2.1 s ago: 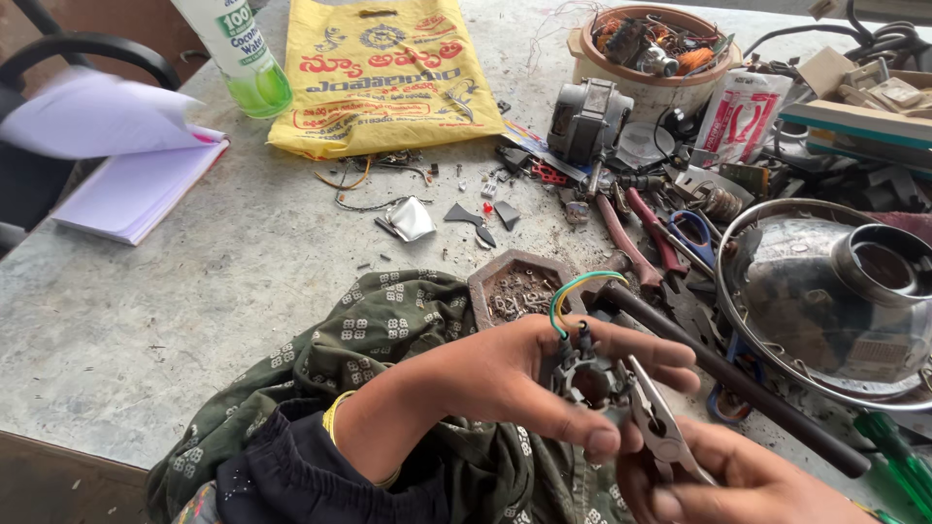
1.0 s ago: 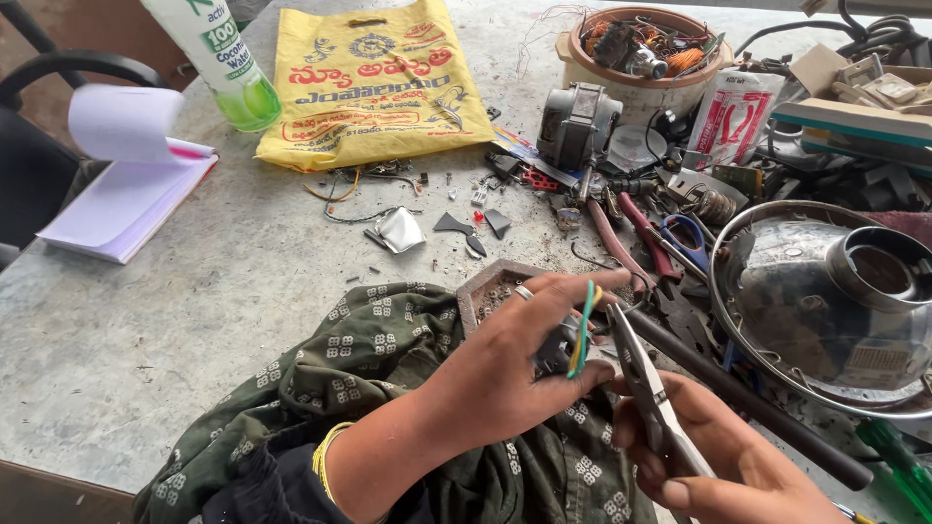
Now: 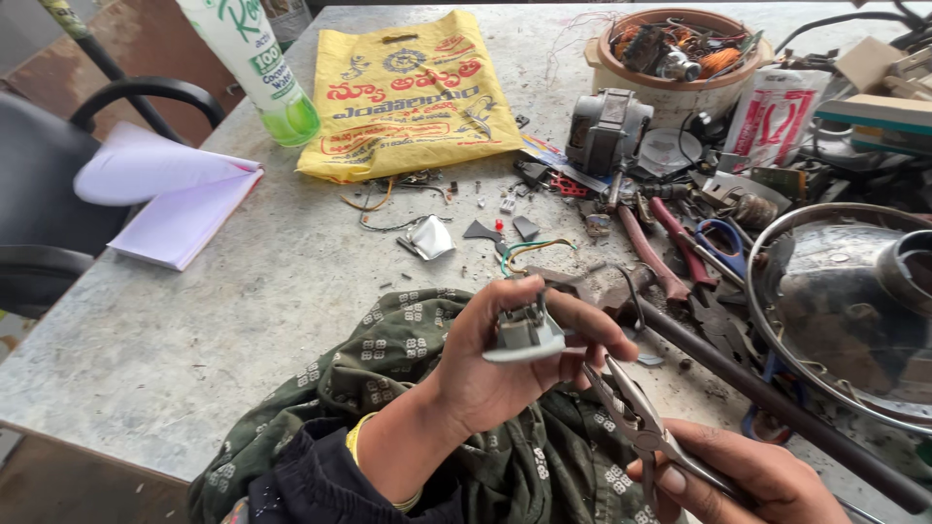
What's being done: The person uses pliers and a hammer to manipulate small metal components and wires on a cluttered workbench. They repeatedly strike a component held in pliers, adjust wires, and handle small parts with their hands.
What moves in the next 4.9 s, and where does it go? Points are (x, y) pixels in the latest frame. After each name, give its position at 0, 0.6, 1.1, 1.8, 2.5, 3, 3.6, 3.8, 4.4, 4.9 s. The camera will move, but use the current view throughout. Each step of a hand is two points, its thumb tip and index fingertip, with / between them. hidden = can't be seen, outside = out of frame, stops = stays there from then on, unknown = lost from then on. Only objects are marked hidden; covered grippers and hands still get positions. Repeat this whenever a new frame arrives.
silver long-nose pliers: (652, 440) (602, 468) (600, 457) stops
round grey connector with coloured wires: (524, 332) (502, 291) (550, 330) (515, 329) (512, 297) (539, 300) (563, 324) (563, 348) (537, 271) (567, 305)
short black wire: (626, 279) (545, 200) (561, 215) (586, 241) (561, 222) (546, 212) (562, 232) (567, 238) (583, 258) (597, 269)
left hand: (532, 276)/(611, 335) (485, 259)/(569, 241) (540, 283)/(595, 253) (491, 264)/(568, 258) (491, 252)/(530, 243) (524, 251)/(560, 255) (545, 258)/(573, 250) (589, 285)/(623, 272) (561, 240)/(572, 228) (565, 254)/(550, 248)
right hand: (666, 481)/(654, 436) (635, 484)/(623, 439) (664, 462)/(663, 429) (738, 413)/(742, 399) (890, 439)/(895, 417) unknown

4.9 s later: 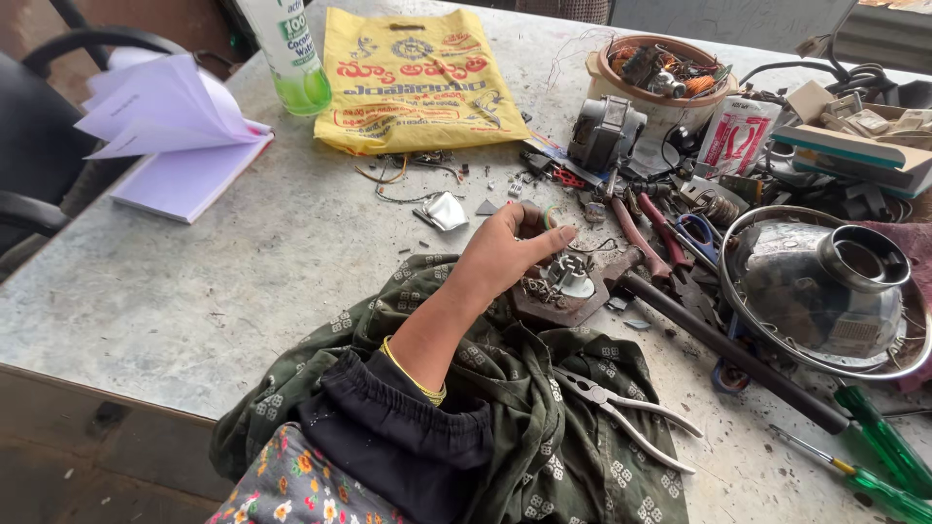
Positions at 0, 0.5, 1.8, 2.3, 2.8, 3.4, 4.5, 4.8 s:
silver long-nose pliers: (601, 397) (601, 397) (642, 315) (624, 288) (620, 290) (639, 260) (487, 247) (492, 236)
claw hammer with dark handle: (724, 346) (708, 335) (737, 365) (737, 365) (737, 365) (737, 365) (705, 326) (716, 354)
round grey connector with coloured wires: (568, 278) (561, 282) (621, 212) (634, 233) (640, 244) (717, 216) (533, 245) (538, 242)
left hand: (573, 232)/(554, 228) (550, 256)/(529, 245) (600, 255)/(574, 233) (600, 268)/(584, 246) (596, 274)/(581, 245) (624, 322)/(583, 227) (465, 276)/(467, 229) (482, 245)/(467, 228)
right hand: (764, 394)/(766, 352) (737, 398)/(735, 358) (644, 339)/(623, 331) (669, 295)/(621, 296) (632, 297)/(619, 318) (636, 237)/(617, 217) (723, 368)/(733, 319) (721, 391)/(715, 348)

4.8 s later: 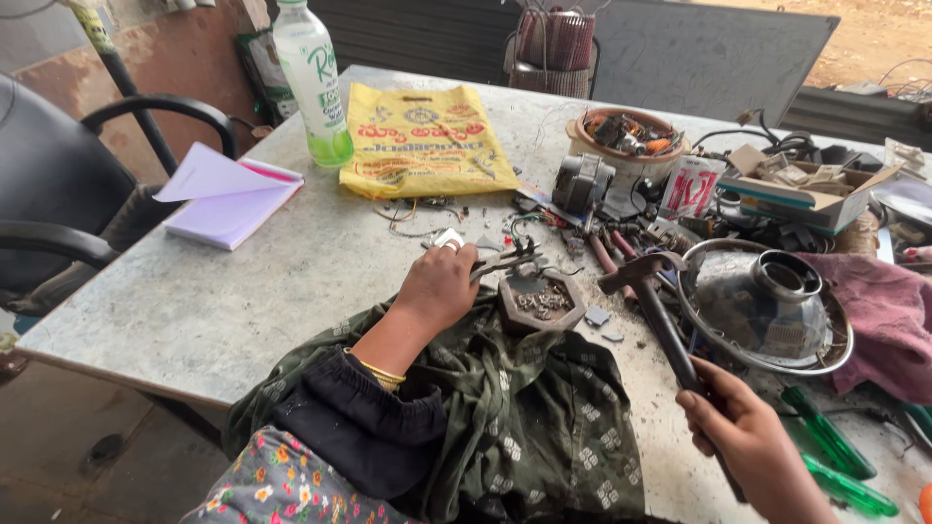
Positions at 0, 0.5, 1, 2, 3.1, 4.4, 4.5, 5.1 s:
silver long-nose pliers: (488, 263) (498, 285) (504, 288) (512, 286) (493, 274) (506, 276) stops
claw hammer with dark handle: (679, 361) (658, 345) (661, 273) hidden (659, 342) (613, 289) stops
round grey connector with coloured wires: (527, 271) (537, 297) (545, 296) (555, 287) (533, 253) (538, 273) stops
short black wire: hidden hidden hidden hidden hidden (620, 339) (614, 361) (614, 424)
left hand: (480, 273)/(467, 259) (469, 294)/(474, 293) (480, 297)/(488, 298) (489, 298)/(495, 294) (483, 303)/(482, 285) (526, 321)/(531, 249) (555, 339)/(559, 274) (567, 358)/(573, 357)
right hand: (689, 399)/(684, 365) (685, 407)/(692, 348) (713, 342)/(721, 278) (695, 342)/(701, 281) (708, 401)/(700, 373) (637, 343)/(627, 325) (634, 360)/(628, 341) (609, 404)/(603, 396)

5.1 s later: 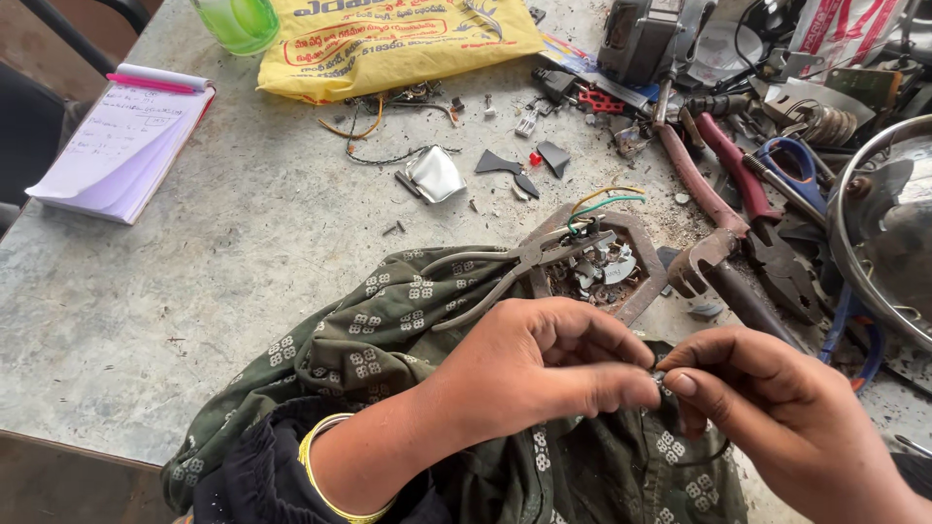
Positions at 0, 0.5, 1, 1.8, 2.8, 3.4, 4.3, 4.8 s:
short black wire: (706, 454) (679, 414) (685, 390) (698, 386) (659, 415) (649, 407) (554, 163) (507, 42)
left hand: (639, 389)/(646, 372) (623, 402)/(625, 397) (630, 413)/(642, 375) (620, 397)/(627, 375) (627, 432)/(640, 401) (626, 435)/(624, 400) (537, 280)/(541, 259) (461, 169)/(457, 153)
right hand: (688, 388)/(678, 371) (676, 409)/(668, 409) (686, 410)/(673, 384) (691, 410)/(674, 382) (661, 433)/(669, 404) (654, 419)/(652, 393) outside (738, 424)/(723, 385)

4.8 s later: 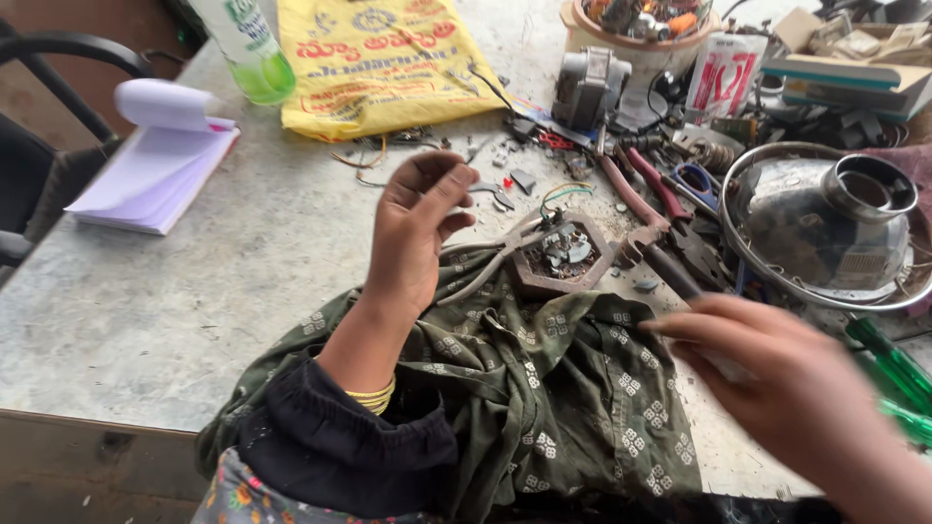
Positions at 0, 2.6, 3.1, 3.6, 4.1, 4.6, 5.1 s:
silver long-nose pliers: (510, 243) (510, 243) (510, 243) (499, 243) (489, 244) (498, 236) (498, 241)
claw hammer with dark handle: (687, 288) (687, 288) (687, 288) (687, 288) (703, 305) (700, 302) (708, 289)
round grey connector with coloured wires: (553, 220) (553, 220) (553, 220) (544, 216) (536, 212) (534, 218) (532, 220)
right hand: (678, 365)/(665, 338) outside outside outside (710, 355)/(724, 305) (719, 354)/(732, 306) (729, 349)/(743, 302)

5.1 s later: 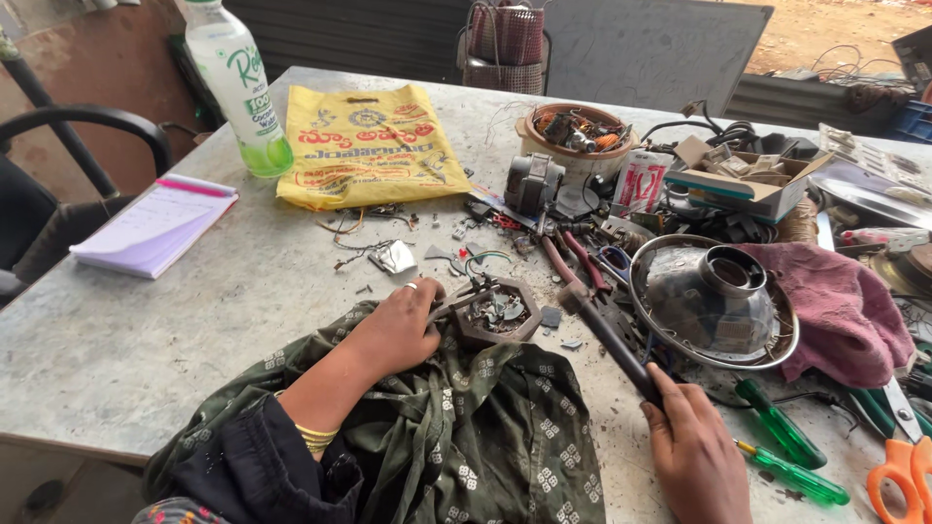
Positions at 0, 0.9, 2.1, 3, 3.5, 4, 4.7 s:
silver long-nose pliers: (451, 303) (449, 297) (462, 302) (468, 294) stops
claw hammer with dark handle: (619, 349) (629, 363) (581, 354) (607, 301) (590, 317) (605, 315) hidden
round grey connector with coloured wires: (482, 287) (488, 280) (502, 288) (505, 279) (503, 275) (506, 280) (511, 280)
left hand: (436, 326)/(433, 294) (440, 343)/(433, 320) (445, 346)/(434, 325) (445, 331)/(438, 320) (448, 310)/(452, 309) (444, 312)/(448, 312) (444, 319)/(451, 317)
right hand: (646, 407)/(657, 366) (653, 414)/(663, 368) (626, 398)/(621, 374) (643, 375)/(631, 317) (670, 371)/(676, 379) (672, 383)/(657, 337) (647, 368)/(634, 341)

